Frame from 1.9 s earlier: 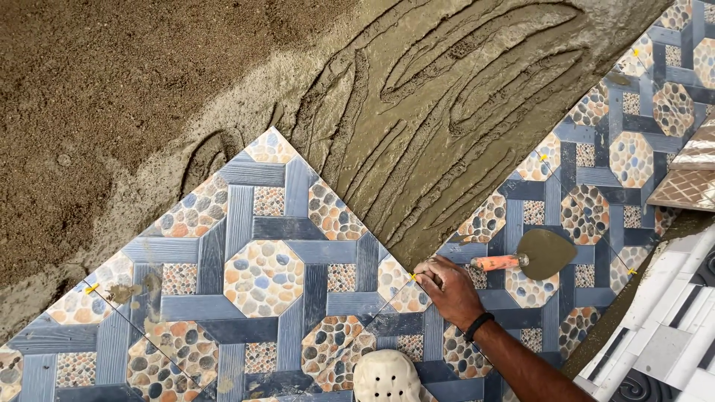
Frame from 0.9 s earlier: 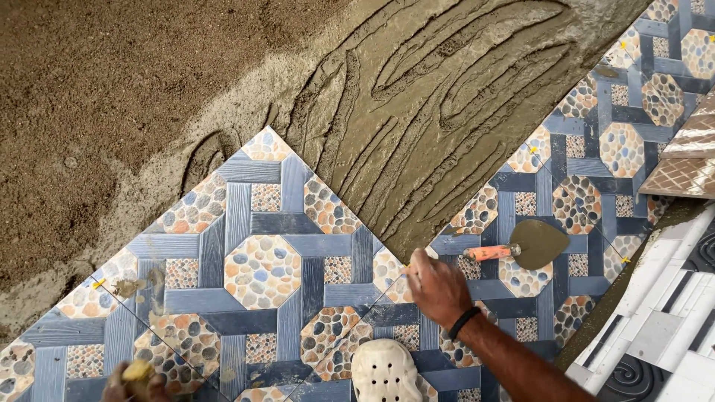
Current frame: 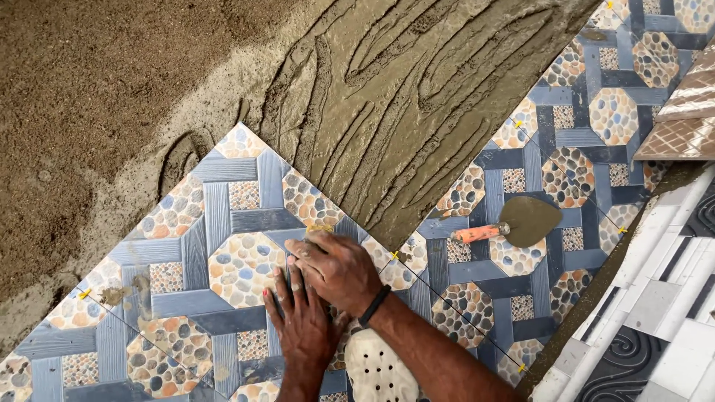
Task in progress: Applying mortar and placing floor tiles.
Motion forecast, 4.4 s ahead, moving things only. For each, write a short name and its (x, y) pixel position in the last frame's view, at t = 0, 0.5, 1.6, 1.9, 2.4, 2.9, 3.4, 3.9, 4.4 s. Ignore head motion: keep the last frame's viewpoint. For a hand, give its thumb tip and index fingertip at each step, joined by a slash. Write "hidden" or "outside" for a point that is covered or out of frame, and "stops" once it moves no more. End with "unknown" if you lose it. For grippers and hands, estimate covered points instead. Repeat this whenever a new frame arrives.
small mallet with yellowish head: (316, 236) (327, 244) (263, 236) (202, 217) (196, 297) (203, 330) (111, 272) (267, 215) (299, 264)
left hand: (352, 315)/(304, 268) (353, 314)/(301, 266) (209, 367)/(125, 317) (211, 374)/(126, 319) (207, 378)/(123, 320) (202, 380)/(118, 323) (196, 390)/(119, 327) (195, 385)/(122, 319) (194, 388)/(121, 314)
right hand: (304, 262)/(295, 241) (322, 248)/(319, 239) (245, 244)/(245, 237) (192, 229)/(192, 224) (177, 295)/(173, 293) (189, 338)/(187, 335) (106, 280)/(106, 272) (253, 216)/(254, 215) (295, 267)/(296, 267)

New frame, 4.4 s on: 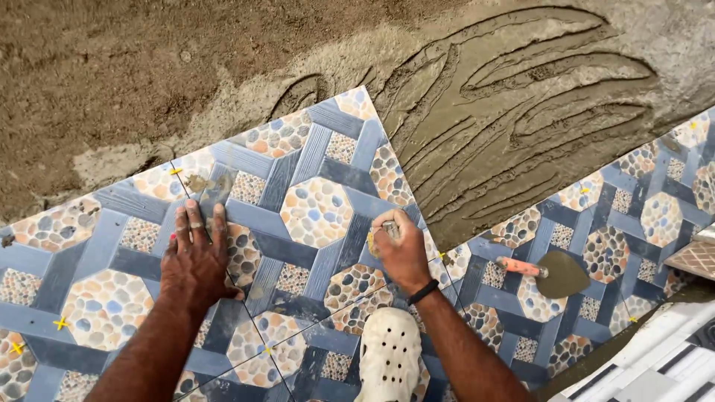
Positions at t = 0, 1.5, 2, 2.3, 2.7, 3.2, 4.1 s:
small mallet with yellowish head: (383, 236) (301, 176) (338, 232) (342, 236) (421, 245) (485, 239) (311, 229)
right hand: (379, 236)/(380, 236) (295, 180)/(294, 177) (325, 234)/(325, 231) (331, 238)/(330, 235) (413, 237)/(415, 234) (497, 231)/(504, 225) (305, 223)/(306, 220)

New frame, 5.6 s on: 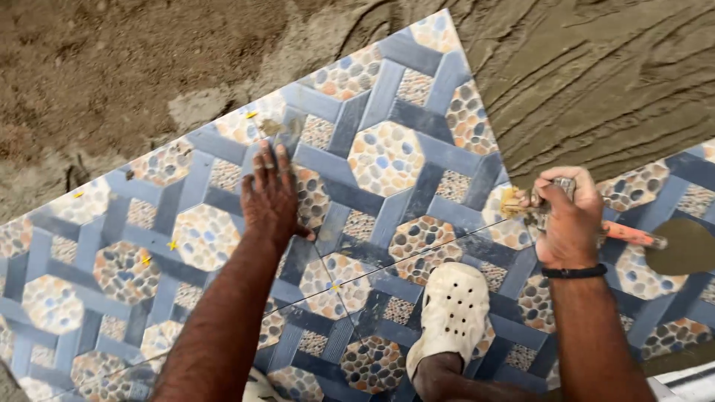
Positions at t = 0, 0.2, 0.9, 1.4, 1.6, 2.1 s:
small mallet with yellowish head: (530, 200) (411, 183) (376, 188) (223, 267) (214, 283) (172, 247)
left hand: (313, 242)/(276, 147) (305, 247)/(267, 152) (323, 309)/(288, 232) (259, 334)/(215, 253) (257, 329)/(213, 253) (207, 276)/(117, 292)
right hand: (536, 184)/(544, 178) (406, 176)/(409, 170) (360, 185)/(360, 180) (219, 281)/(217, 277) (214, 293)/(212, 290) (160, 256)/(162, 252)

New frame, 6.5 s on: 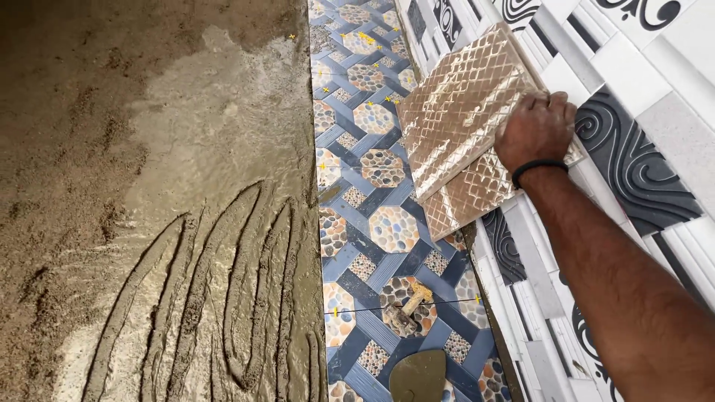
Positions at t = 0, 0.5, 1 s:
right hand: (500, 131)/(535, 96) (458, 332)/(465, 301) outside

